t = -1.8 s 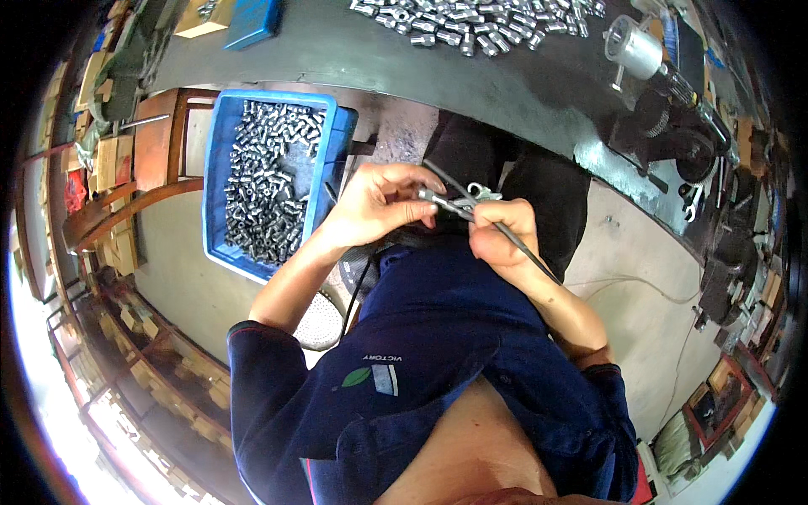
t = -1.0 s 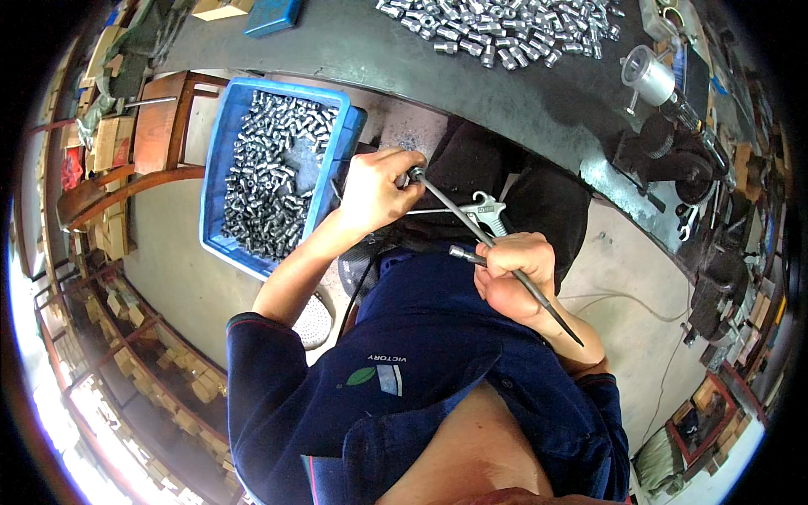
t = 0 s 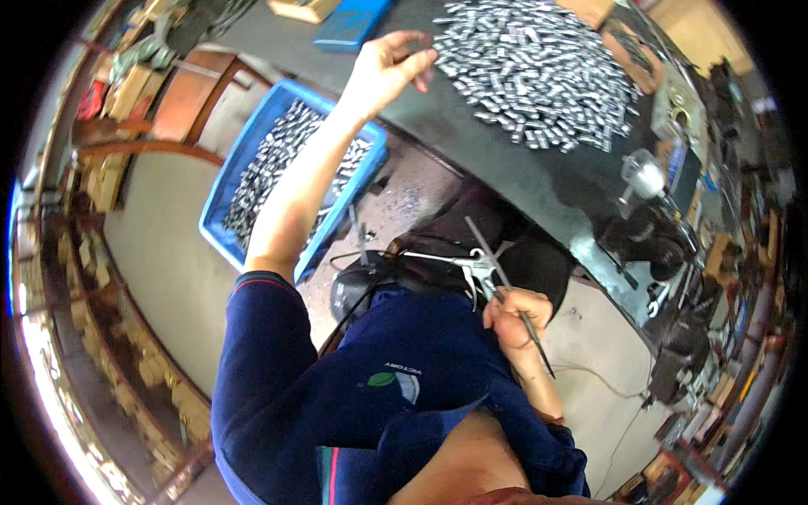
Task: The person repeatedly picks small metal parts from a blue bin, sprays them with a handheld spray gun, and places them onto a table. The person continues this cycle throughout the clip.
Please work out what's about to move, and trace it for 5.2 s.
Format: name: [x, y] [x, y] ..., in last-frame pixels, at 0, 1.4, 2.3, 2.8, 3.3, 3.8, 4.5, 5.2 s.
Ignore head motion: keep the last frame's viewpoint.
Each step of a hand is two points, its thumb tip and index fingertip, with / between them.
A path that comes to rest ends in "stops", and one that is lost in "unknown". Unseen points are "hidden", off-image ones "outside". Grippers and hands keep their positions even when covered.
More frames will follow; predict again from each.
long thin metal file: [511, 293] [491, 293] [493, 291] [499, 288] [504, 301] [475, 262] [509, 292] [492, 285]
short metal gauge pin: [494, 290] [475, 291] [463, 269] [473, 270] [483, 303] [451, 251] [491, 292] [477, 286]
small metal fitting: hidden [330, 209] [445, 253] [458, 254] [428, 203] [454, 230] hidden hidden
left hand: [434, 57]/[431, 42] [330, 212]/[338, 203] [438, 264]/[454, 250] [459, 268]/[467, 257] [428, 209]/[436, 193] [450, 242]/[463, 221] [463, 37]/[457, 17] [322, 218]/[325, 210]
right hand: [494, 302]/[514, 320] [478, 309]/[494, 316] [465, 299]/[492, 299] [472, 297]/[499, 303] [486, 327]/[510, 329] [456, 274]/[476, 280] [490, 303]/[508, 321] [479, 305]/[504, 315]

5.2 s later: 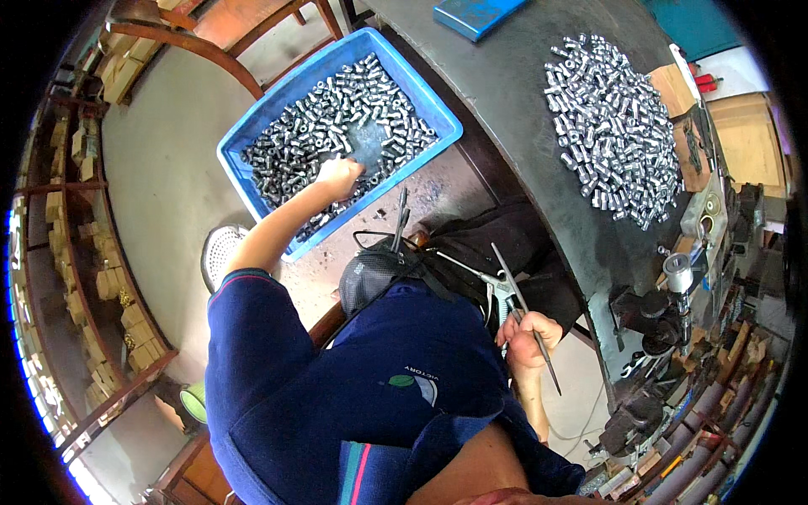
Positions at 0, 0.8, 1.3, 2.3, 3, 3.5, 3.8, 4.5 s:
long thin metal file: [528, 316] [522, 320] [538, 326] [533, 344] [539, 321] [540, 331] [538, 334] [531, 327]
short metal gauge pin: [514, 312] [506, 312] [525, 303] [515, 343] [525, 315] [525, 325] [525, 329] [517, 321]
small metal fitting: hidden [448, 191] [502, 272] [490, 238] [496, 210] [601, 69] hidden hidden
left hand: [350, 183]/[355, 175] [436, 198]/[443, 184] [507, 254]/[508, 272] [487, 244]/[501, 232] [493, 214]/[506, 202] [609, 90]/[601, 71] [477, 83]/[483, 68] [346, 175]/[343, 169]
right hand: [517, 332]/[525, 343] [502, 324]/[517, 338] [524, 334]/[528, 335] [519, 364]/[536, 373] [526, 327]/[537, 344] [524, 333]/[530, 353] [527, 343]/[527, 357] [516, 329]/[520, 348]

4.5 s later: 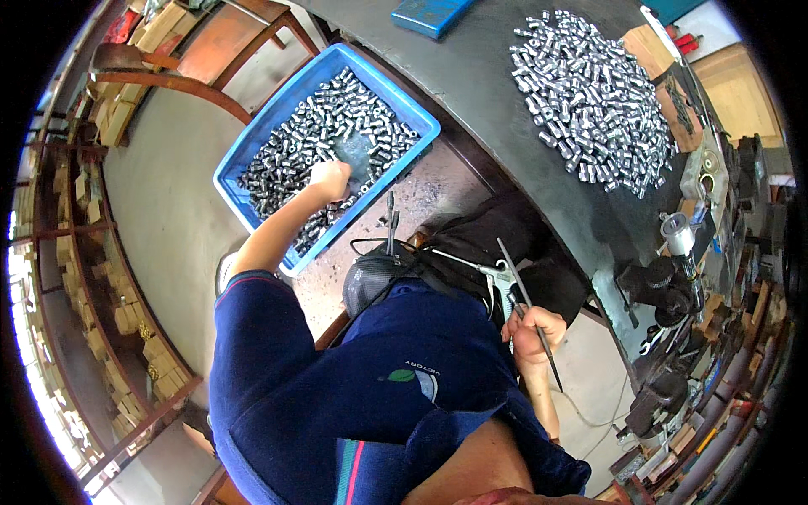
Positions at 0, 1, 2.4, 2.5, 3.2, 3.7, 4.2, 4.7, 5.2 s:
long thin metal file: [533, 313] [524, 305] [516, 302] [537, 314] [538, 317] [527, 307] [525, 305] stops
short metal gauge pin: [518, 308] [507, 287] [494, 282] [518, 304] [525, 313] [513, 303] [507, 296] [505, 279] [509, 283]
small metal fitting: hidden [496, 272] [482, 238] [479, 191] hidden hidden hidden hidden hidden
small metal fitting: hidden hidden hidden hidden hidden hidden [444, 214] [492, 261] [502, 271]
left hand: [340, 187]/[338, 182] [500, 274]/[501, 270] [474, 242]/[488, 228] [477, 197]/[484, 185] [380, 116]/[388, 97] [328, 198]/[334, 190] [439, 226]/[452, 210] [488, 278]/[505, 265] [505, 273]/[504, 269]
right hand: [518, 316]/[524, 335] [502, 315]/[521, 320] [498, 308]/[517, 315] [521, 313]/[534, 333] [525, 317]/[532, 341] [508, 315]/[520, 327] [502, 307]/[528, 326] [504, 310]/[522, 313] [505, 306]/[521, 313]

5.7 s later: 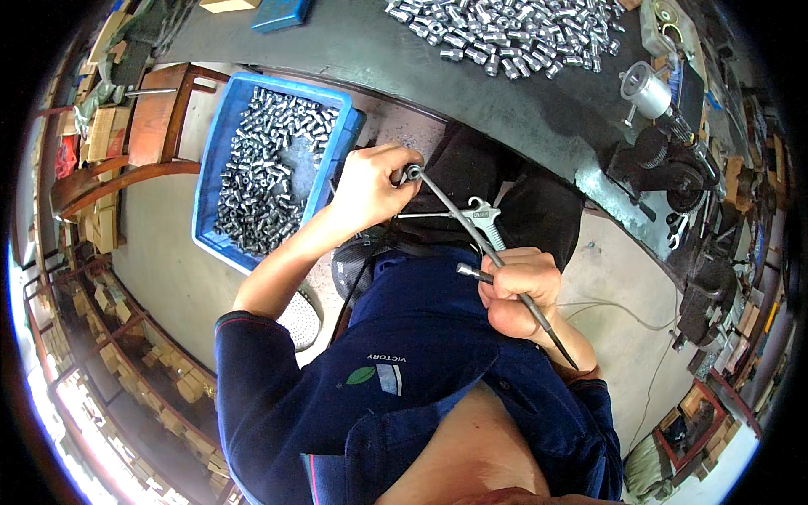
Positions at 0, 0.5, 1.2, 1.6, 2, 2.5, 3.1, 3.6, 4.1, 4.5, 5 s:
long thin metal file: [501, 265] [476, 229] [507, 252] [513, 253] [504, 244] [500, 255] [497, 256] [505, 246] [488, 241] [500, 239] [499, 271]
short metal gauge pin: [476, 273] [436, 218] [481, 249] [494, 253] [485, 245] [478, 246] [469, 248] [476, 234] [460, 226] [468, 225] [473, 277]
small metal fitting: [412, 173] [440, 194] [425, 40] hidden hidden hidden hidden hidden hidden hidden hidden
small metal fitting: hidden hidden hidden hidden hidden hidden [279, 174] [434, 213] [445, 217] [444, 206] [416, 187]
left hand: [414, 179]/[418, 161] [435, 207]/[443, 185] [436, 50]/[432, 38] [360, 15]/outside [289, 190]/[288, 179] [290, 185]/[285, 182] [279, 183]/[272, 182] [424, 192]/[437, 211] [445, 213]/[446, 212] [454, 221]/[458, 206] [417, 193]/[420, 176]
right hand: [483, 302]/[522, 296] [449, 241]/[476, 243] [483, 269]/[514, 276] [495, 263]/[520, 275] [489, 262]/[511, 269] [473, 270]/[495, 277] [476, 276]/[495, 281] [483, 263]/[514, 262] [469, 256]/[494, 253] [475, 252]/[497, 256] [493, 301]/[520, 299]

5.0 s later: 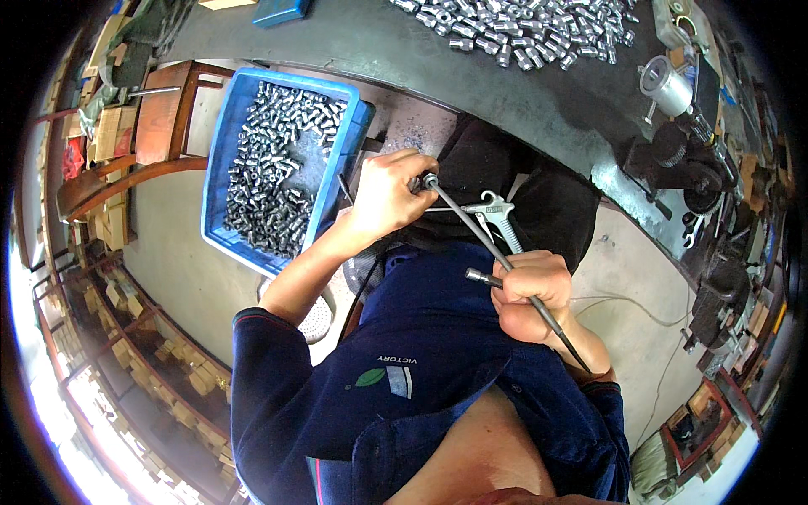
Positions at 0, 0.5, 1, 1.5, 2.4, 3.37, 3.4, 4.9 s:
long thin metal file: [513, 271] [516, 239] [522, 251] [519, 244] [517, 248] [504, 241] [505, 242] [492, 230]
short metal gauge pin: [485, 278] [487, 237] [498, 247] [500, 246] [496, 244] [478, 225] [479, 225] [459, 211]
small metal fitting: [427, 182] [408, 152] hidden hidden hidden hidden hidden hidden
small metal fitting: hidden hidden hidden hidden [306, 144] [455, 210] [455, 209] [456, 183]
left hand: [428, 188]/[431, 170] [415, 156]/[413, 139] outside [286, 178]/[286, 170] [298, 158]/[307, 131] [465, 217]/[469, 211] [466, 221]/[471, 209] [453, 198]/[462, 175]
right hand: [505, 303]/[533, 301] [500, 256]/[529, 264] [505, 260]/[531, 273] [502, 263]/[523, 270] [498, 260]/[524, 266] [480, 258]/[509, 255] [478, 256]/[508, 254] [469, 242]/[497, 236]

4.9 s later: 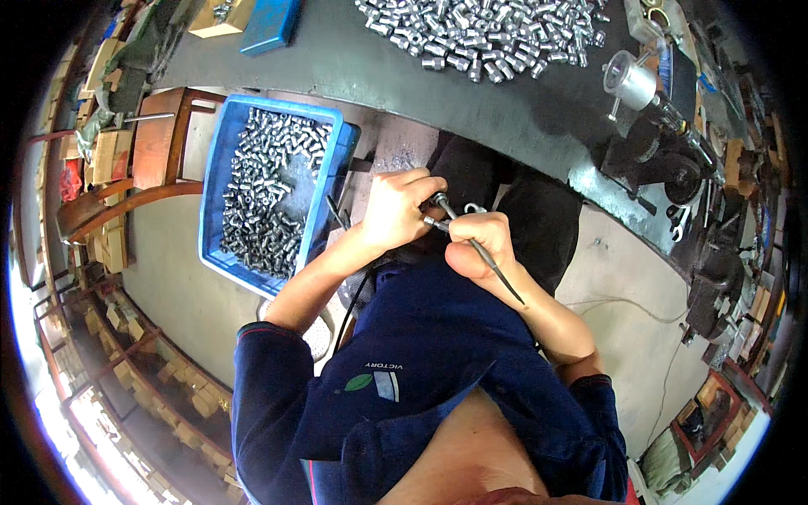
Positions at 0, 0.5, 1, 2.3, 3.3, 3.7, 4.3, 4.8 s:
long thin metal file: [471, 240] [522, 262] [519, 265] [543, 246] [539, 236] stops
short metal gauge pin: [438, 225] [500, 263] [498, 262] hidden hidden hidden hidden hidden
small metal fitting: [437, 198] [373, 119] hidden hidden hidden hidden hidden hidden
heap of shiny metal fittings: [481, 25] [481, 25] [481, 25] outside outside outside outside outside
left hand: [435, 212]/[441, 189] [383, 122]/[380, 110] outside outside outside outside [580, 21]/[582, 11] outside
right hand: [450, 253]/[476, 246] [505, 270]/[528, 284] [497, 272]/[522, 287] [531, 245]/[544, 267] [533, 243]/[543, 258] [529, 233]/[539, 255] [523, 237]/[536, 256] [524, 239]/[532, 257]

